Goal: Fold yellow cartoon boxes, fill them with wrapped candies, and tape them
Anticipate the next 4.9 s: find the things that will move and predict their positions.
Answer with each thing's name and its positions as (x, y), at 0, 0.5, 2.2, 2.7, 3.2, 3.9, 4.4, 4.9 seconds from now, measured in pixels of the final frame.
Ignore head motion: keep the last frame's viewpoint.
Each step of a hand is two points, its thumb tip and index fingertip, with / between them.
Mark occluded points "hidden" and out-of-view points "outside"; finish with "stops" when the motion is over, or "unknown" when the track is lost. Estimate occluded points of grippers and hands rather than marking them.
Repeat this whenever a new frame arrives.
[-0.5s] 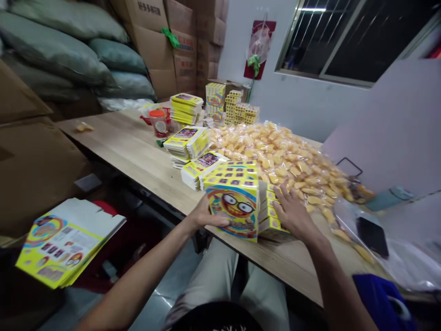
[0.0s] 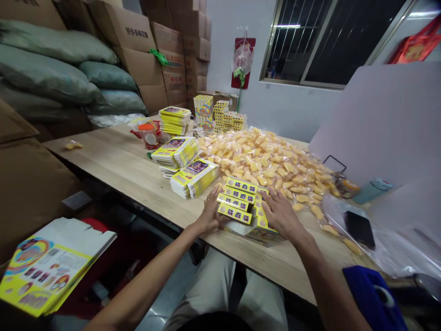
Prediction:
yellow cartoon display box: (255, 217) (258, 221) (201, 211) (119, 179) (130, 160) stops
stack of filled yellow cartoon boxes: (236, 201) (235, 210) (173, 210) (98, 181) (120, 162) stops
small yellow cartoon box: (194, 171) (194, 171) (194, 171) (194, 171) (194, 171) (203, 161) (254, 254) (246, 289)
left hand: (231, 221)/(223, 190) (231, 225)/(223, 196) (153, 235)/(153, 223) (102, 186)/(86, 185) (145, 178)/(138, 174) (197, 176)/(203, 168) (252, 243)/(252, 232) (241, 277)/(249, 275)
right hand: (264, 204)/(262, 194) (236, 200)/(235, 174) (189, 217)/(185, 227) (125, 184)/(134, 170) (180, 226)/(174, 215) (233, 232)/(229, 218) (279, 243)/(278, 225) (260, 271)/(257, 271)

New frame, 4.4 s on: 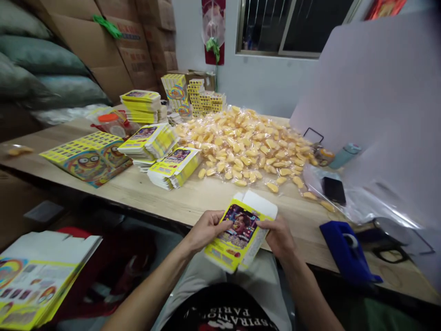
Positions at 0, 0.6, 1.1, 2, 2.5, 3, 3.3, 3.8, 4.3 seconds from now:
small yellow cartoon box: (238, 232) (232, 264) (223, 267) (237, 252) (233, 263) (230, 271) (231, 272) (228, 275) (233, 209)
blue tape dispenser: (349, 251) (349, 251) (349, 251) (349, 251) (349, 251) (349, 251) (349, 251) (349, 251) (359, 243)
left hand: (234, 222)/(235, 212) (225, 255)/(235, 250) unknown
right hand: (260, 217)/(259, 201) (245, 245)/(243, 246) (241, 250)/(237, 255) (247, 225)/(251, 211) (251, 236)/(244, 228) (247, 247)/(245, 250) (246, 246)/(245, 249) (247, 256)/(241, 259) (354, 259)/(377, 242)

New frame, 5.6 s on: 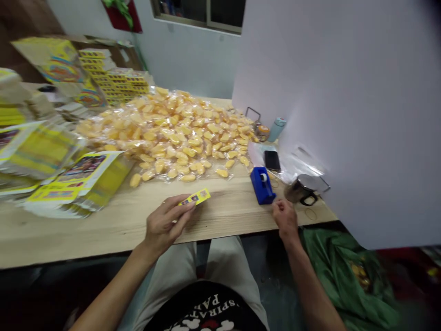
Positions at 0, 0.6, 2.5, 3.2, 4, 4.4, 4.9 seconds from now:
small yellow cartoon box: (193, 201) (187, 212) (189, 218) (181, 240) (166, 282) (163, 288) (165, 285)
wrapped yellow candy: (222, 173) (222, 173) (222, 173) (218, 180) (134, 249) (119, 261) hidden
left hand: (190, 214)/(196, 206) (186, 219)/(180, 207) (205, 257)/(211, 216) unknown
right hand: (270, 202)/(273, 208) (189, 211)/(198, 188) (227, 169)/(228, 163) (231, 181)/(231, 181) (188, 227)/(183, 225) (179, 236)/(177, 233) (178, 230)/(176, 232)

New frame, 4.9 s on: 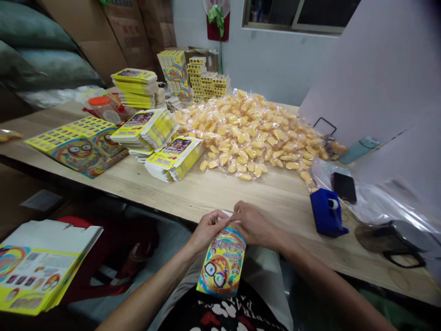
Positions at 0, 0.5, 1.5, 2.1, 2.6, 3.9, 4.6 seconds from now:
small yellow cartoon box: (223, 260) (222, 255) (224, 260) (225, 262) (224, 266) (230, 196) (231, 196)
wrapped yellow candy: (245, 177) (236, 182) hidden hidden hidden hidden hidden
wrapped yellow candy: hidden (258, 179) (241, 186) (232, 225) hidden hidden hidden
left hand: (231, 221)/(230, 221) (229, 216)/(231, 213) (230, 222)/(232, 219) (226, 221)/(227, 223) (224, 235)/(227, 218) (219, 189)/(227, 186) (225, 192)/(231, 186)
right hand: (237, 218)/(234, 219) (242, 189)/(239, 191) (248, 189)/(243, 187) (240, 222)/(236, 222) (241, 234)/(241, 241) (248, 190)/(243, 187) (246, 193)/(243, 194)

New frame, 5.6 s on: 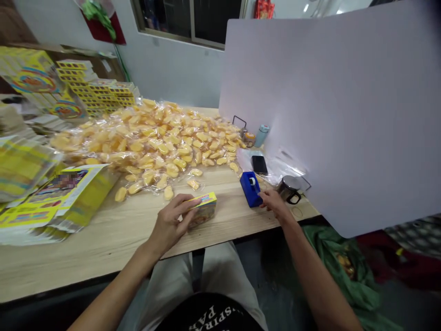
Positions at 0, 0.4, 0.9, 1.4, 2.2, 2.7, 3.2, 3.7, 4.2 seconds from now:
small yellow cartoon box: (201, 210) (203, 211) (204, 211) (202, 211) (190, 235) (112, 242) (1, 251) hidden outside
left hand: (196, 211)/(204, 201) (195, 212)/(204, 203) (193, 216)/(202, 208) (194, 218)/(203, 211) (180, 215)/(175, 209) outside outside outside outside

